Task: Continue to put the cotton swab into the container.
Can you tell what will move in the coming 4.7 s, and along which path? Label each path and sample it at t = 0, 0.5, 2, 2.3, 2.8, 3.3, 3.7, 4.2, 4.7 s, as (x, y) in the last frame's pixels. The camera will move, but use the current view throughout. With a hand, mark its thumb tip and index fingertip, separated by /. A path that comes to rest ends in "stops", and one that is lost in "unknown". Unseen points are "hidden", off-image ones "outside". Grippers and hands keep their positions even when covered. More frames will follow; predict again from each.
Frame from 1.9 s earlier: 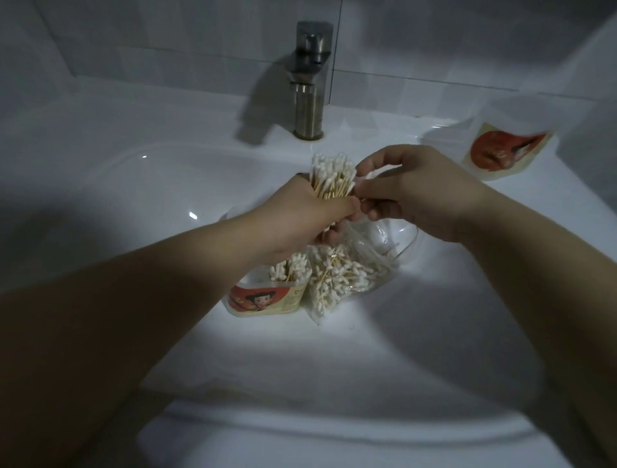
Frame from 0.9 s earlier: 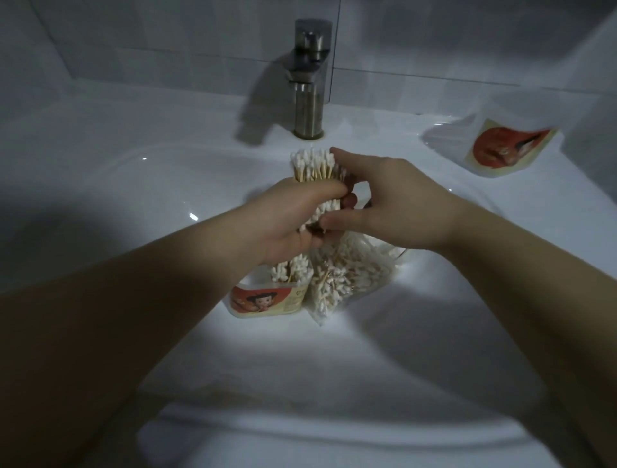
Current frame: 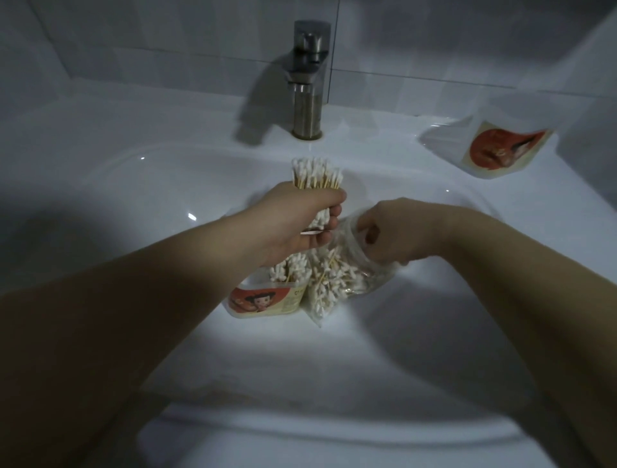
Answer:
bunch of cotton swabs: (317, 188) (331, 190) (332, 190) (327, 183) (322, 186) (326, 194) (332, 199) stops
clear plastic bag of cotton swabs: (347, 267) (347, 267) (347, 267) (347, 267) (347, 267) (347, 267) (347, 267) (349, 266) (352, 254)
left hand: (346, 196)/(342, 201) (361, 198)/(361, 205) (354, 200)/(355, 199) (349, 195)/(355, 197) (345, 195)/(342, 204) (349, 204)/(346, 212) (356, 209)/(353, 219) (349, 217)/(350, 217) (349, 218)/(350, 217)
right hand: (370, 247)/(372, 252) (362, 248)/(371, 253) (378, 194)/(357, 200) (357, 173)/(352, 164) (370, 207)/(354, 220) (375, 264)/(366, 266) (349, 247)/(367, 252) (350, 229)/(368, 238) (367, 194)/(371, 202)

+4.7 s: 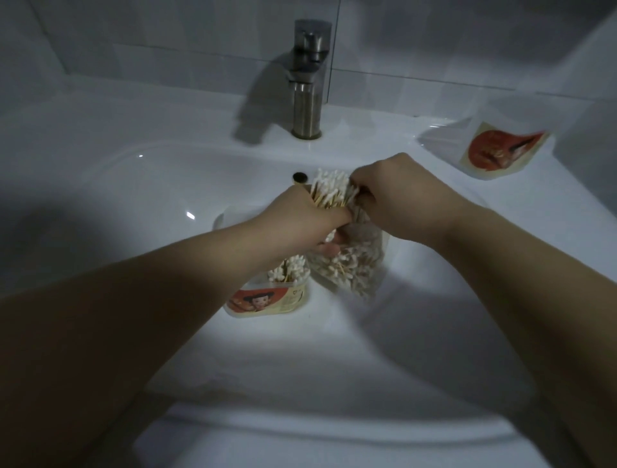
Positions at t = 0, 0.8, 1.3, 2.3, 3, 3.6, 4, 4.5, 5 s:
bunch of cotton swabs: (331, 198) (308, 162) (318, 171) (326, 181) (321, 180) (316, 184) (310, 179) (322, 186) (323, 189)
wooden cotton swab: hidden (365, 160) (359, 169) (365, 174) (346, 175) hidden hidden hidden hidden
left hand: (348, 218)/(350, 216) (333, 172)/(333, 175) (350, 181)/(358, 183) (349, 196)/(351, 199) (351, 189)/(352, 192) (349, 191)/(366, 193) (345, 192)/(346, 189) (351, 199)/(351, 202) (352, 200)/(352, 207)
right hand: (367, 193)/(370, 201) (385, 148)/(367, 151) (373, 155)/(363, 156) (364, 166)/(352, 140) (352, 186)/(327, 171) (316, 235)/(321, 128) (330, 177)/(335, 132) (361, 234)/(368, 243) (367, 225)/(345, 226)

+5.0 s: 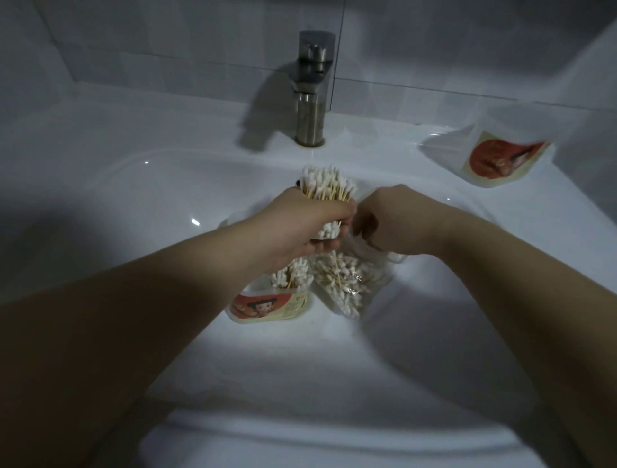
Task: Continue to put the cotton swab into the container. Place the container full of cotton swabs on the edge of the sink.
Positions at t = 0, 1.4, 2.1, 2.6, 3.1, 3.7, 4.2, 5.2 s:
bunch of cotton swabs: (327, 197) (320, 185) (325, 192) (350, 205) (348, 200) (310, 202) (263, 239) (257, 264)
left hand: (355, 208)/(355, 214) (353, 183)/(359, 187) (351, 213)/(354, 210) (360, 241)/(359, 216) (360, 221)/(367, 204) (282, 145)/(327, 163) (230, 187)/(232, 199) (230, 241)/(250, 218)
right hand: (369, 232)/(348, 232) (367, 185)/(347, 165) (343, 181)/(338, 146) (337, 169)/(333, 183) (347, 150)/(345, 183) (321, 151)/(303, 167) (250, 197)/(263, 215) (244, 226)/(265, 233)

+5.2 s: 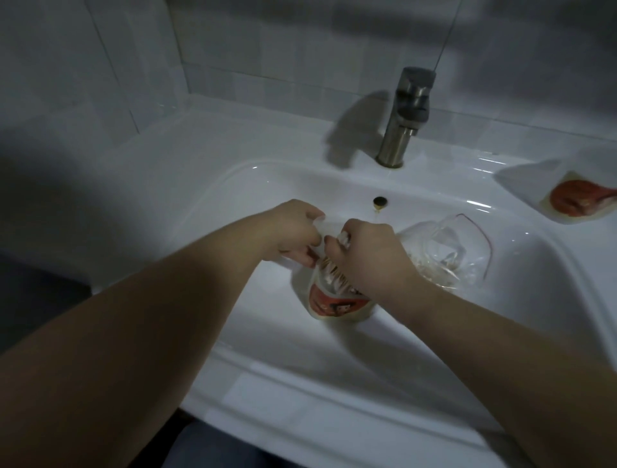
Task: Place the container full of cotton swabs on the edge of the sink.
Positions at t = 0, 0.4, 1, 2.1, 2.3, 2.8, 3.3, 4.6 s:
flip-top plastic container with red and cream label: (338, 291) (334, 291) (333, 291) (344, 288) (348, 289) (347, 290) (346, 290) (333, 174)
left hand: (314, 245)/(330, 226) (313, 238)/(325, 222) (315, 236)/(322, 216) (321, 231)/(326, 220) (323, 236)/(332, 220) (348, 276)/(334, 273) (341, 288)/(333, 273) (321, 173)/(314, 122)
right hand: (329, 234)/(347, 242) (321, 288)/(339, 237) (316, 290)/(325, 229) (346, 246)/(340, 231) (378, 224)/(379, 195) (385, 292)/(390, 280) (377, 305)/(388, 286) (354, 175)/(376, 161)

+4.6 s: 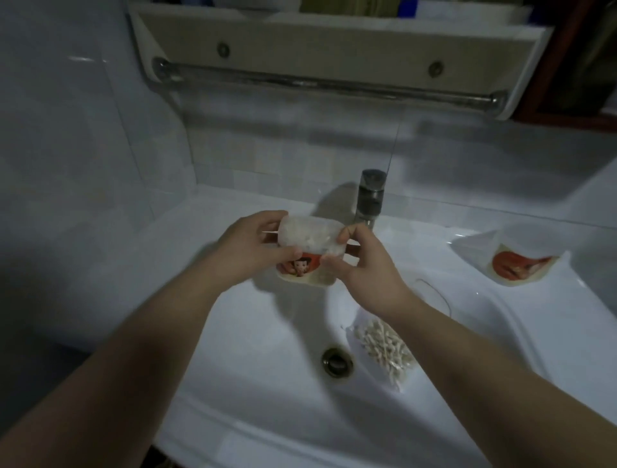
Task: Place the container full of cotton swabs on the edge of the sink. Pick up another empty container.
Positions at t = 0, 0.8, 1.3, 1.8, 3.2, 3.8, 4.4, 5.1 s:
flip-top plastic container with red and cream label: (309, 251) (278, 208) stops
flip-top plastic container with red and cream label: (524, 259) (524, 259) (524, 259) (524, 259) (435, 278) (348, 304) (361, 308) (345, 316)
left hand: (299, 253)/(292, 214) (244, 216)/(256, 185) (256, 223)/(260, 197) (375, 269)/(387, 262) (443, 278)/(415, 245) (343, 309)/(338, 282) (361, 335)/(350, 262) (342, 339)/(338, 284)
right hand: (325, 253)/(339, 244) (288, 200)/(294, 191) (306, 235)/(315, 205) (415, 271)/(413, 252) (493, 256)/(489, 291) (356, 299)/(364, 273) (390, 263)/(376, 274) (367, 278)/(357, 296)

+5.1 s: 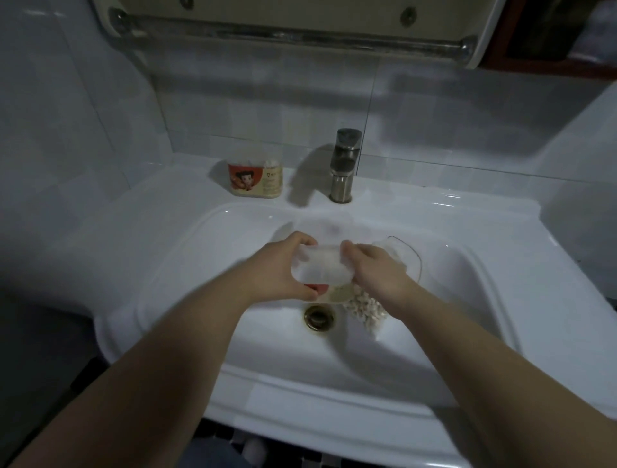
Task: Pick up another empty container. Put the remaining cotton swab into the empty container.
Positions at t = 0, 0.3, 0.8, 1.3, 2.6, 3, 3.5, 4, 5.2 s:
flip-top plastic container with red and cream label: (323, 274) (313, 291) (313, 292) (315, 297) (321, 313) stops
left hand: (320, 295)/(316, 244) (303, 312)/(304, 263) (304, 312)/(303, 267) (305, 317)/(305, 272) (373, 267)/(366, 252) (370, 268)/(374, 259) (374, 266)/(379, 261) (374, 258)/(379, 254) (363, 263)/(369, 244)
right hand: (344, 237)/(335, 256) (325, 281)/(327, 283) (338, 298)/(332, 296) (337, 301)/(335, 290) (377, 280)/(368, 279) (377, 283)/(382, 295) (380, 284)/(378, 289) (378, 280)/(386, 282) (392, 247)/(390, 248)

